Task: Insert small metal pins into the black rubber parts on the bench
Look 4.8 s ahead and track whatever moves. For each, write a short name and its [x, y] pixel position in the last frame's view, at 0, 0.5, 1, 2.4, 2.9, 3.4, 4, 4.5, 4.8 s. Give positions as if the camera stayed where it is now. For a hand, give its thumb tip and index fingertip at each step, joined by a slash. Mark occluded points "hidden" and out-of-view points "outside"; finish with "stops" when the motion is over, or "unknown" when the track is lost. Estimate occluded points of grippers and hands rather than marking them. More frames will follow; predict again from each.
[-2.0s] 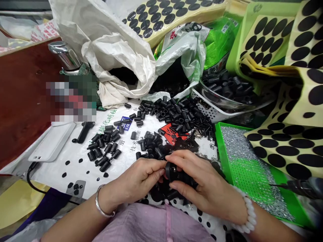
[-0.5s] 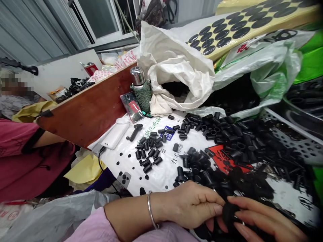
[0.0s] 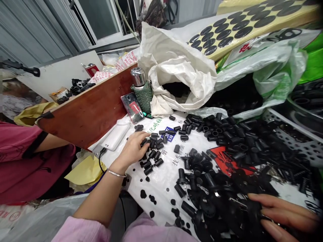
black caster wheel assembly: [236, 214] [237, 207] [230, 212] [223, 206] [223, 216] [243, 220] [242, 221] [246, 236] outside
black wheel disc: [145, 142] [166, 151] [206, 190] hidden hidden hidden hidden hidden hidden
left hand: [150, 143]/[153, 136] [167, 156]/[171, 147] [209, 200]/[216, 187] [217, 209]/[219, 218] [219, 215]/[221, 226] [234, 222]/[241, 215] [235, 226]/[240, 221] [233, 232]/[241, 226] [233, 241]/outside

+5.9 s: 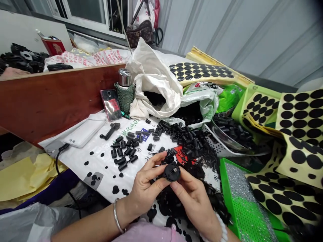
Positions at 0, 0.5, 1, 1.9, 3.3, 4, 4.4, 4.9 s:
black caster wheel assembly: [172, 173] [165, 184] [174, 194] [180, 199] [180, 192] [182, 192] [183, 189] [183, 195]
left hand: [167, 179]/[173, 169] [157, 195]/[164, 162] [183, 213]/[186, 179] [198, 225]/[191, 186] [175, 192]/[178, 176] [177, 192]/[180, 177] [177, 191]/[182, 177] [177, 200]/[186, 179]
right hand: [173, 183]/[169, 169] [168, 193]/[162, 184] [173, 206]/[169, 190] [178, 208]/[183, 197] [187, 205]/[184, 197] [186, 204]/[184, 201] [186, 200]/[182, 198] [185, 200]/[179, 202]

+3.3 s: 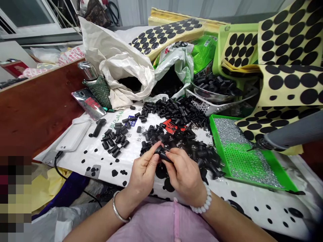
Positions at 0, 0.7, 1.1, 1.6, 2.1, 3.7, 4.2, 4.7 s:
black caster wheel assembly: [161, 154] [165, 154] [166, 151] [163, 154] [160, 171] [167, 189] [190, 156] hidden
left hand: [157, 155]/[160, 142] [160, 155]/[162, 143] [161, 154]/[163, 142] [158, 160]/[161, 140] [167, 187]/[165, 159] [183, 204]/[193, 189] [164, 177]/[163, 137] [144, 141]/[147, 132]
right hand: [169, 161]/[163, 156] [168, 161]/[171, 161] [169, 158]/[169, 159] [166, 158]/[164, 162] [167, 177]/[160, 171] [172, 189]/[162, 179] [187, 168]/[184, 155] [192, 122]/[191, 122]

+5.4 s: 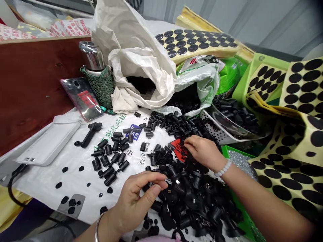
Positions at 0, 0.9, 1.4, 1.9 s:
left hand: [158, 187]/[166, 179] [160, 185]/[161, 176] [160, 183]/[164, 176] [161, 181]/[163, 173]
right hand: [186, 145]/[187, 145] [209, 159]/[208, 154] [207, 164]/[208, 159] [221, 156]/[217, 154]

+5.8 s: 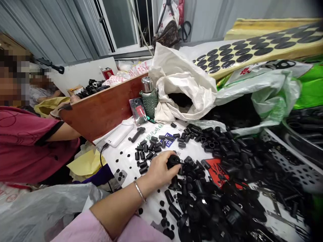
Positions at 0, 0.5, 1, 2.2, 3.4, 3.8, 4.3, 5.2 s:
thin flat metal tool: [256, 213] [223, 211] [192, 198] [199, 205] [193, 195] [192, 190] [193, 192] hidden
black caster wheel assembly: [174, 162] [172, 169] [182, 188] [190, 198] [188, 189] [184, 185] [196, 187] [195, 196]
left hand: [179, 166]/[178, 156] [175, 175]/[176, 158] [182, 198]/[189, 180] [187, 206]/[198, 185] [183, 192]/[193, 174] [183, 192]/[189, 172] [187, 190]/[200, 177] [198, 212]/[205, 185]

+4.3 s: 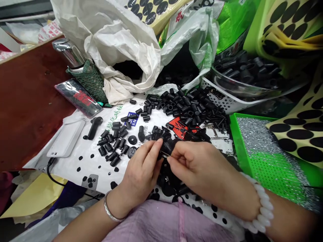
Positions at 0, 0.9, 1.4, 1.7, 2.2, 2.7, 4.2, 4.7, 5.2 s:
black caster wheel assembly: [164, 152] [165, 159] [167, 158] [166, 160] [167, 165] [163, 163] [165, 160] [171, 161] [176, 163]
left hand: [158, 158]/[164, 141] [170, 171]/[170, 146] [163, 167]/[168, 146] [158, 159]/[166, 157] [159, 160]/[169, 161] [159, 160]/[170, 159] [157, 165]/[161, 150] [132, 160]/[130, 143] [131, 158]/[131, 145]
right hand: [172, 157]/[178, 167] [173, 158]/[171, 161] [175, 158]/[173, 162] [171, 165]/[169, 155] [167, 172]/[165, 155] [163, 174]/[160, 150] [178, 168]/[174, 163] unknown

